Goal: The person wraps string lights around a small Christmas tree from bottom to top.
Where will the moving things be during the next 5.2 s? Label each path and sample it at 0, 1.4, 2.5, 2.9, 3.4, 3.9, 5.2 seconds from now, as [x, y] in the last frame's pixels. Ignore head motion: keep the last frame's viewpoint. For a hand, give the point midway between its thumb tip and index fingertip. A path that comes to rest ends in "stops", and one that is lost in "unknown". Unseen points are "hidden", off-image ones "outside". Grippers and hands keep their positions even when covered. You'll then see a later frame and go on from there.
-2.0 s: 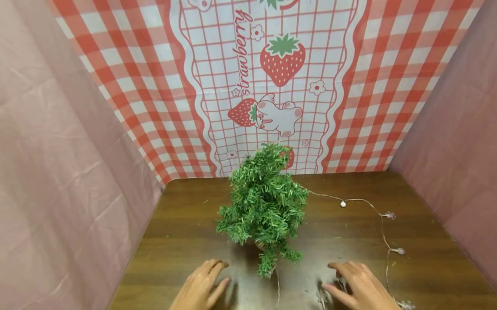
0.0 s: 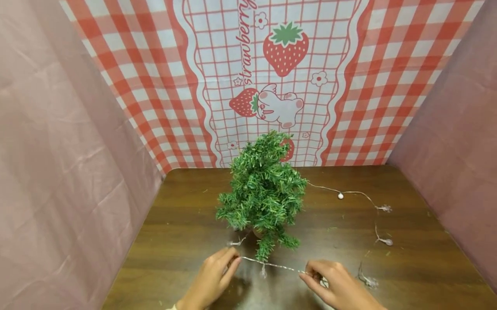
string lights with ball and snowflake bulbs: [326, 274] [325, 244] [341, 245] [346, 240] [351, 236] [356, 249] [365, 212]
left hand: [246, 259] [256, 236] [261, 238] [262, 237] [260, 234] [257, 232] [217, 220]
right hand: [309, 278] [346, 250] [379, 239] [410, 247] [430, 241] [454, 256] [433, 207]

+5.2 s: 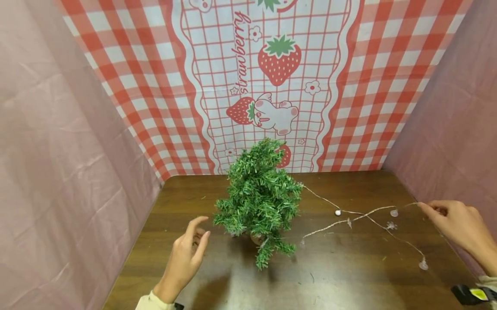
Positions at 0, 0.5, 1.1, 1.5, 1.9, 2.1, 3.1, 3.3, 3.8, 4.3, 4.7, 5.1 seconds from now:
string lights with ball and snowflake bulbs: [361, 216] [359, 220] [344, 222] [339, 218] [338, 215] [345, 213] [341, 201] [338, 200] [342, 192] [338, 171] [322, 148] [305, 162]
left hand: [214, 225] [242, 223] [345, 212] [341, 219] [330, 215] [328, 216] [234, 206] [202, 175] [193, 146] [218, 133] [232, 115] [246, 109]
right hand: [425, 209] [395, 198] [353, 209] [349, 220] [367, 221] [392, 211] [384, 168] [373, 155] [382, 126] [377, 86] [343, 88] [306, 93]

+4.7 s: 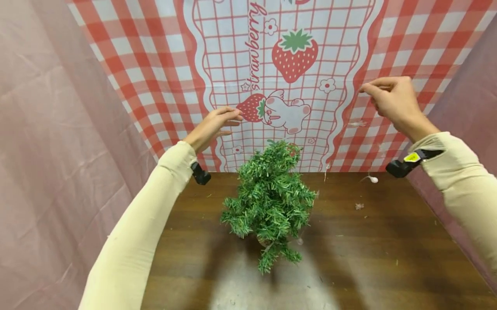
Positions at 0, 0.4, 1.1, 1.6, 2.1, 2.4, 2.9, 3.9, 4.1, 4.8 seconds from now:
string lights with ball and snowflake bulbs: [338, 151] [319, 164] [286, 134] [278, 126] [279, 119] [276, 118] [275, 124] [267, 124] [263, 123] [255, 132]
left hand: [244, 113] [259, 107] [282, 112] [272, 124] [264, 119] [259, 119] [243, 137] [226, 138] [220, 139] [205, 149]
right hand: [364, 87] [323, 92] [285, 104] [288, 118] [302, 127] [308, 126] [319, 120] [323, 116] [318, 114] [320, 113]

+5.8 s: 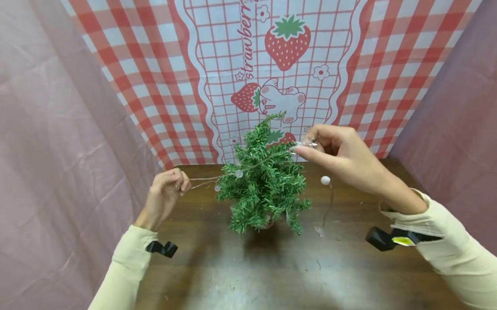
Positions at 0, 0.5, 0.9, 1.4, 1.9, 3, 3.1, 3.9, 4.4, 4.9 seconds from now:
string lights with ball and snowflake bulbs: [241, 172] [243, 191] [246, 198] [255, 219] [274, 232] [301, 208] [302, 208] [316, 191] [318, 187] [311, 189]
left hand: [184, 180] [203, 184] [204, 194] [210, 212] [225, 226] [236, 219] [237, 220] [244, 236] [230, 229] [217, 211]
right hand: [304, 153] [303, 178] [309, 192] [320, 217] [339, 216] [381, 192] [381, 191] [388, 168] [384, 152] [358, 149]

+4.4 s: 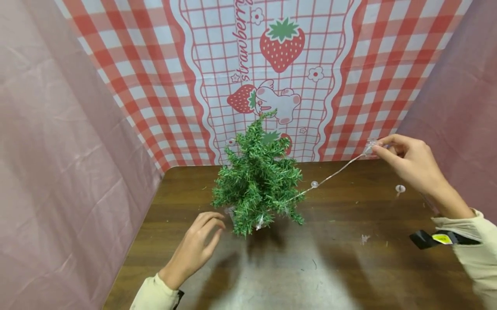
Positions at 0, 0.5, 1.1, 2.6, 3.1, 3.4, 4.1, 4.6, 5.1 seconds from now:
string lights with ball and snowflake bulbs: [315, 185] [307, 188] [307, 170] [310, 165] [302, 144] [298, 132] [281, 125] [260, 117] [258, 116]
left hand: [228, 229] [215, 210] [204, 185] [217, 164] [225, 152] [230, 142] [240, 120] [260, 117] [261, 120]
right hand: [377, 149] [352, 148] [329, 137] [328, 143] [313, 126] [306, 110] [285, 106] [262, 111] [269, 115]

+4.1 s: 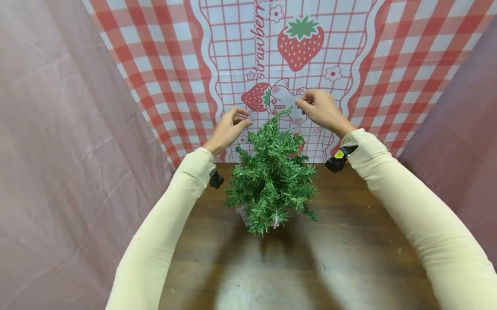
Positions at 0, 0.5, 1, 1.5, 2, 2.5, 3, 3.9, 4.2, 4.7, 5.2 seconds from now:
string lights with ball and snowflake bulbs: [297, 125] [275, 116] [273, 115] [275, 121] [285, 119] [271, 114] [254, 108] [231, 119] [222, 124] [234, 147] [253, 163]
small green Christmas tree: [271, 177] [271, 177] [271, 177] [271, 174] [269, 173] [267, 170] [265, 169] [261, 170] [259, 171] [258, 168] [252, 167]
left hand: [255, 119] [275, 116] [276, 120] [263, 125] [256, 123] [240, 126] [231, 125] [215, 133] [212, 139] [212, 156] [219, 174]
right hand: [301, 106] [277, 110] [285, 115] [295, 120] [308, 113] [315, 106] [288, 77] [244, 85] [240, 104] [272, 131] [304, 145]

